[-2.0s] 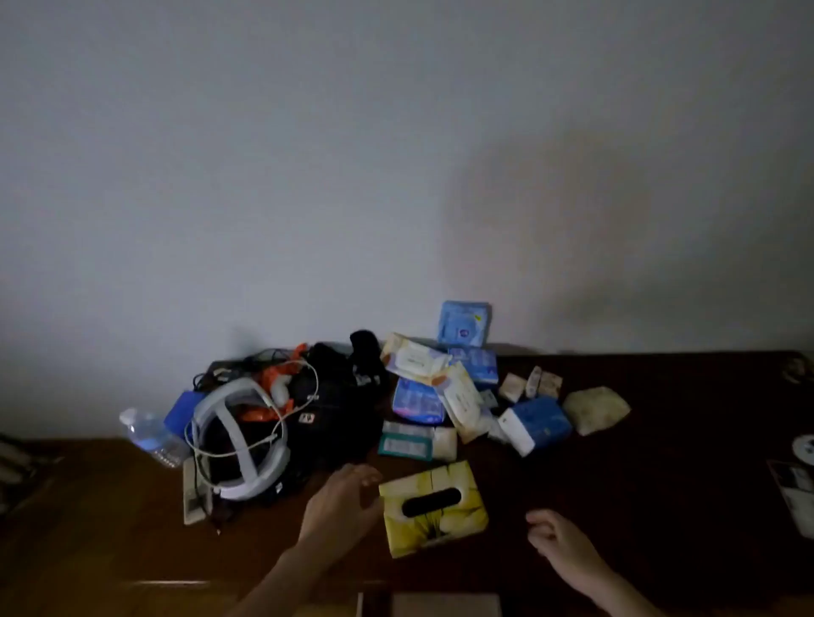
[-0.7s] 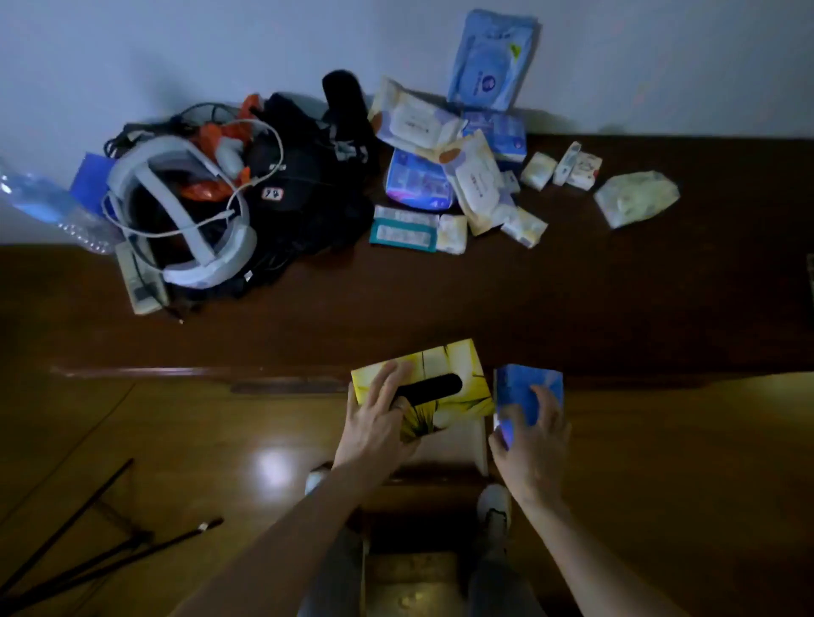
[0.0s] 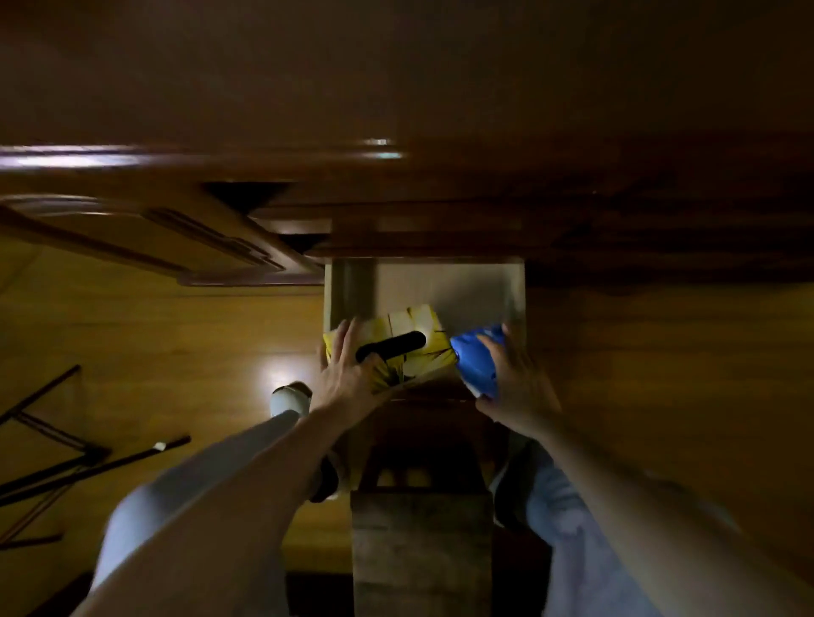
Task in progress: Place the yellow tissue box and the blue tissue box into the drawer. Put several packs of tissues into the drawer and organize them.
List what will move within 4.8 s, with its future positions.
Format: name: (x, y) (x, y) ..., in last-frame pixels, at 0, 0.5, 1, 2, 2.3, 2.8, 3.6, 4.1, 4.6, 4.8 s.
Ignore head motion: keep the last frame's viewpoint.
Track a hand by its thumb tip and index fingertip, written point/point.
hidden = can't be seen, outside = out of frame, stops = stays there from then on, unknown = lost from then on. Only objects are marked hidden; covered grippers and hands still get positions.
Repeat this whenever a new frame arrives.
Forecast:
yellow tissue box: (390, 347) (405, 393) (386, 439) (387, 443) (362, 478) stops
blue soft tissue pack: (481, 359) (467, 363) (466, 375) (441, 365) (440, 373) (438, 391) stops
teal and white wipes packet: outside outside outside outside outside outside outside outside (325, 49) (440, 135)
left hand: (398, 392)/(377, 360) (384, 386)/(393, 350) (394, 372)/(384, 322) (400, 360)/(402, 330) (392, 361)/(399, 330) (367, 193)/(375, 138) outside outside outside (451, 119)/(397, 150)
right hand: (476, 401)/(481, 334) (455, 367)/(433, 321) (445, 381)/(471, 337) (426, 377)/(450, 325) (439, 368)/(463, 329) (578, 190)/(566, 168) outside outside outside (490, 160)/outside

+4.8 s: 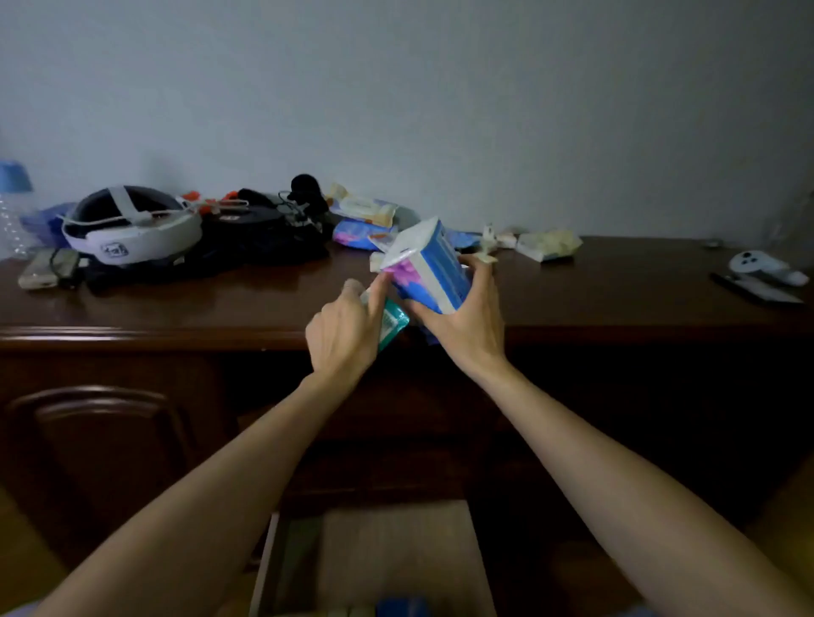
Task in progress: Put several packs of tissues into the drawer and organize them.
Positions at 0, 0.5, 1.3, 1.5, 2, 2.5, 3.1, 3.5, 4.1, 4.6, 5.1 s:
blue soft tissue pack: (427, 268) (413, 523) (441, 579) (434, 575) outside outside outside outside outside stops
teal and white wipes packet: (383, 321) (357, 569) outside outside outside outside outside outside outside (350, 608) outside
left hand: (386, 277)/(365, 311) (388, 497)/(383, 510) (356, 555)/(353, 587) (350, 580)/(342, 608) (328, 607)/(308, 593) outside/(313, 599) outside/(321, 605) outside/(323, 606) (331, 609)/(323, 597) (332, 558)/(337, 576) outside
right hand: (403, 303)/(460, 263) (423, 515)/(409, 515) (437, 578)/(446, 538) (430, 582)/(434, 534) outside/(444, 569) (439, 613)/(438, 564) (437, 592)/(437, 576) outside/(442, 608) (388, 612)/(401, 599) (359, 616)/(357, 591) outside/(438, 615)

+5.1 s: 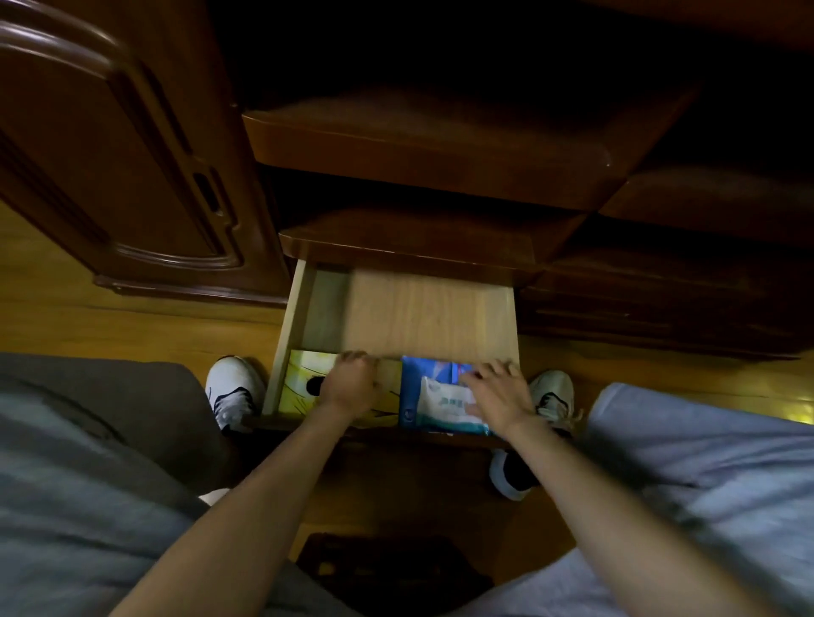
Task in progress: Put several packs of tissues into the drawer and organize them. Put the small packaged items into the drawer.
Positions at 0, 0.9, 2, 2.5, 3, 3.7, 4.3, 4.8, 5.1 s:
pale yellow pocket tissue pack: hidden outside outside (340, 231) (320, 333) (332, 335) hidden hidden hidden
light blue pocket tissue pack with red print: hidden outside outside outside (406, 338) (362, 349) stops
white and cream pocket tissue pack: hidden outside hidden (725, 7) (432, 348) (394, 337) (384, 327) (396, 334) (392, 343)
left hand: (375, 377)/(372, 361) outside outside (345, 254)/(324, 199) (327, 352)/(314, 324) (335, 343)/(343, 317) (344, 350)/(362, 318) (348, 343)/(345, 337) (347, 344)/(345, 338)
right hand: (468, 403)/(464, 375) outside outside outside (407, 350)/(407, 323) (396, 349)/(373, 337) (377, 345)/(366, 314) (392, 338)/(395, 322) (385, 338)/(395, 330)

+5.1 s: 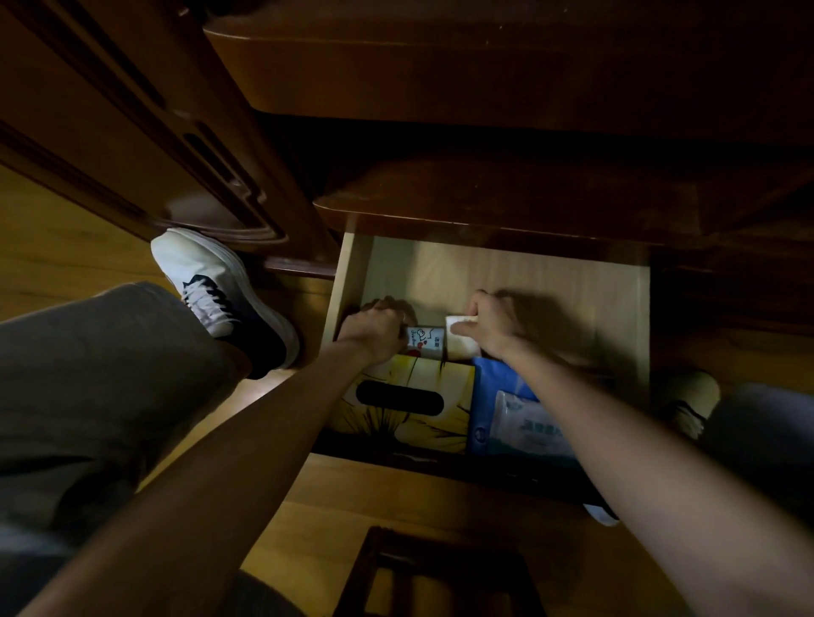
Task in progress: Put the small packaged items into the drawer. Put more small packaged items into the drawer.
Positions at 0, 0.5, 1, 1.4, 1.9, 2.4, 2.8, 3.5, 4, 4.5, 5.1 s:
yellow-green pocket tissue pack: outside outside outside outside outside outside outside outside outside (353, 238) hidden
white and pink printed pocket tissue packs: hidden hidden hidden hidden hidden hidden hidden hidden hidden (515, 192) (493, 323)
left hand: (406, 336)/(404, 326) (407, 335)/(407, 325) (407, 338)/(412, 323) (362, 263)/(384, 261) unknown
right hand: (454, 327)/(468, 317) (447, 325)/(465, 322) (462, 357)/(463, 326) (475, 331)/(481, 307) unknown

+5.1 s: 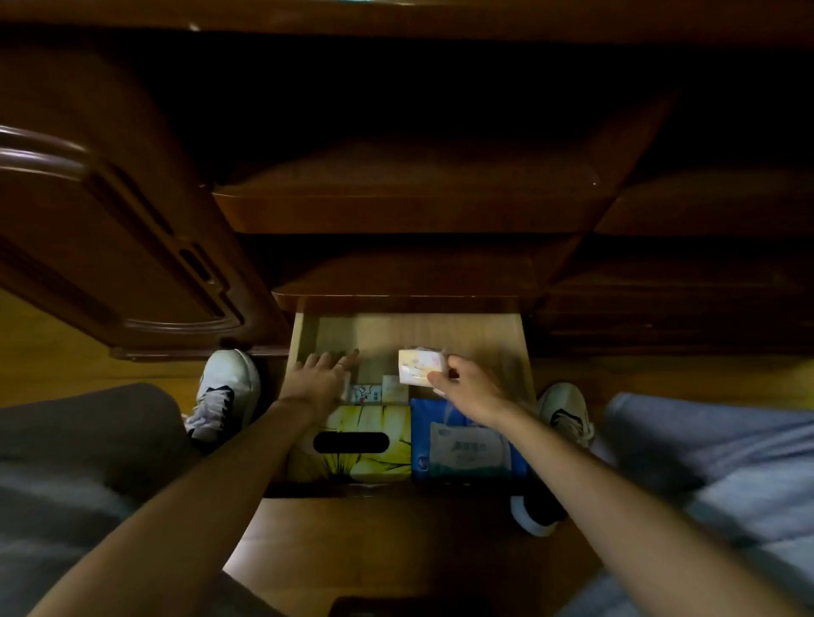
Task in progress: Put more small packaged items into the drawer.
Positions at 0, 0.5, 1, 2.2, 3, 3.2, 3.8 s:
white and pink printed pocket tissue packs: (421, 368) (420, 373) (426, 378) (410, 380) (394, 388) stops
left hand: (340, 399)/(349, 350) (335, 395)/(341, 378) (344, 396)/(343, 382) (368, 390)/(370, 375) (366, 373)/(366, 371) (355, 381)/(351, 386) (355, 377)/(361, 362)
right hand: (429, 371)/(430, 369) (429, 377)/(431, 370) (433, 382)/(434, 378) (406, 351)/(404, 354) (396, 401)/(389, 371) (398, 400)/(389, 372) (392, 393)/(396, 348)

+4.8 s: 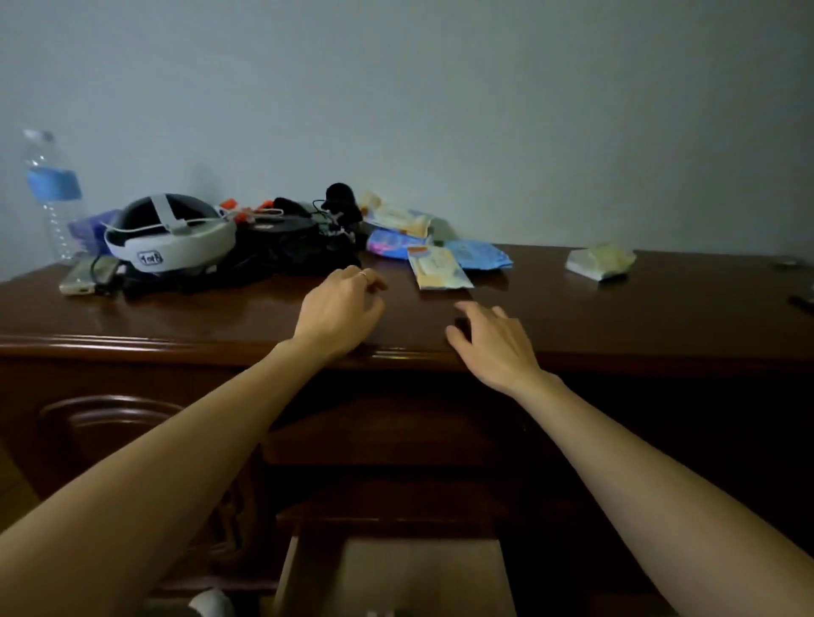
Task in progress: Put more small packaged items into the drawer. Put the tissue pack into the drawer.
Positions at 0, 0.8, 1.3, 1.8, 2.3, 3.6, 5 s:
teal and white wipes packet: hidden hidden outside outside outside (509, 592) (445, 607)
cream and orange wet wipes pack: (439, 267) (390, 288) (377, 473) (304, 594) (337, 563) outside (431, 610)
left hand: (379, 296)/(383, 284) (403, 298)/(396, 271) (409, 493)/(375, 449) outside/(311, 558) (360, 597)/(348, 533) outside/(463, 583) outside
right hand: (447, 322)/(453, 301) (423, 288)/(436, 290) (436, 459)/(444, 428) outside outside (507, 582)/(509, 577) outside/(443, 588)

